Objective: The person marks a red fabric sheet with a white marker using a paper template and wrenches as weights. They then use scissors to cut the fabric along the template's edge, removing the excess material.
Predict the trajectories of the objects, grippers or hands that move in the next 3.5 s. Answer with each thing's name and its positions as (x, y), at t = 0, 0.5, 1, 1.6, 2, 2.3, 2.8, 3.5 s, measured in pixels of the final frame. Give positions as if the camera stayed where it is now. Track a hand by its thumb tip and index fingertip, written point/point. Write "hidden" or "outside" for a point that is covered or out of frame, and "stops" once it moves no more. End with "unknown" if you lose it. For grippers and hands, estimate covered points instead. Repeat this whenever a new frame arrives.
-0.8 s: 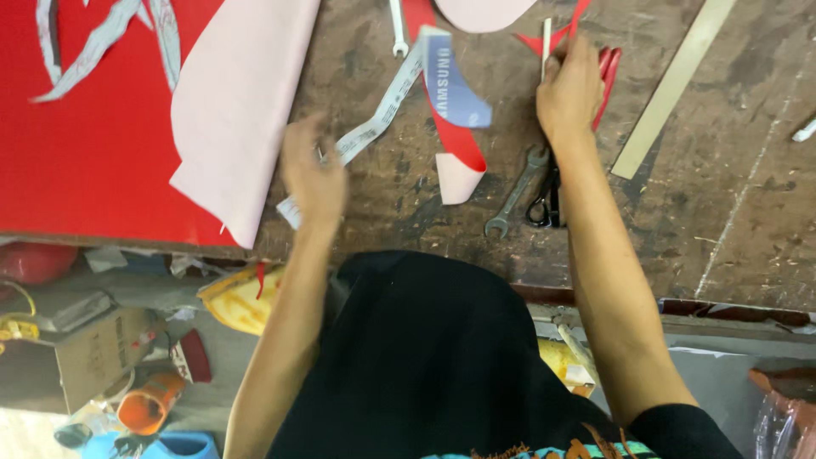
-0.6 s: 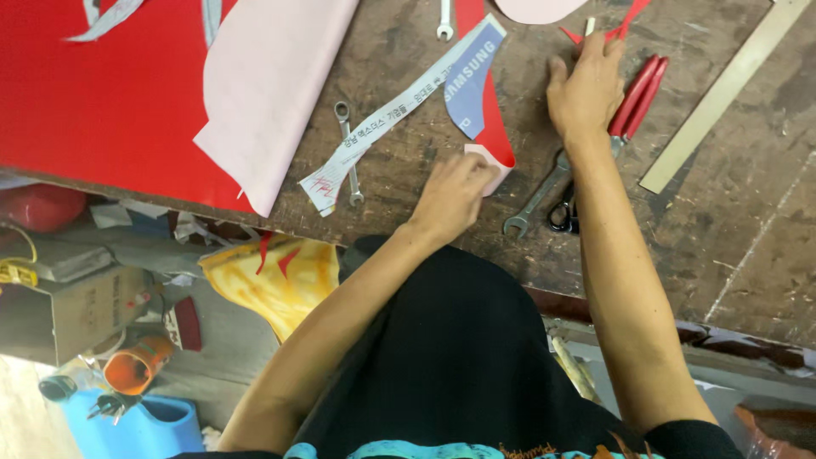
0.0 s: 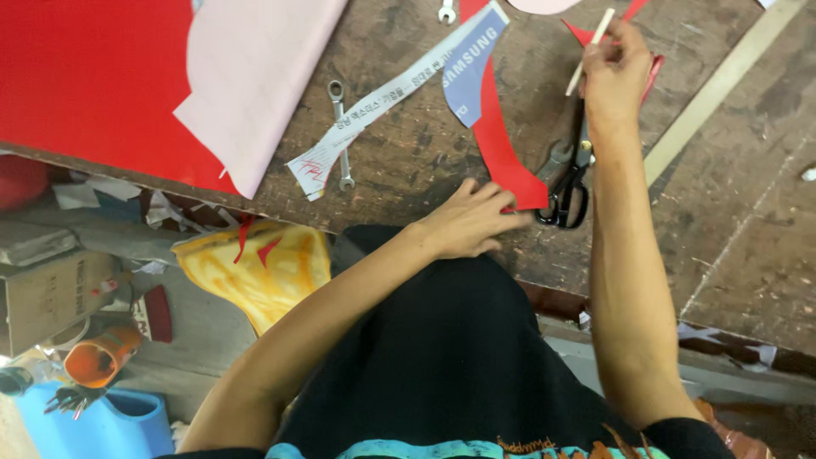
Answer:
white marker: (589, 52) (540, 166) (470, 184) (485, 179) (503, 196) (471, 211) (467, 212) (477, 209)
curved red fabric strip: (490, 128) (488, 120) (483, 112) (454, 128) (452, 125) stops
left hand: (490, 251)/(522, 223) (463, 111)/(468, 60) (381, 39)/(367, 11) (459, 190)/(456, 120) (446, 205)/(463, 130) (441, 220)/(466, 146) stops
right hand: (588, 46)/(595, 26) (536, 151)/(530, 157) (463, 180)/(471, 178) (475, 180)/(480, 175) (513, 185)/(491, 190) (466, 209)/(458, 201) (462, 210)/(456, 201) (471, 208)/(466, 202)

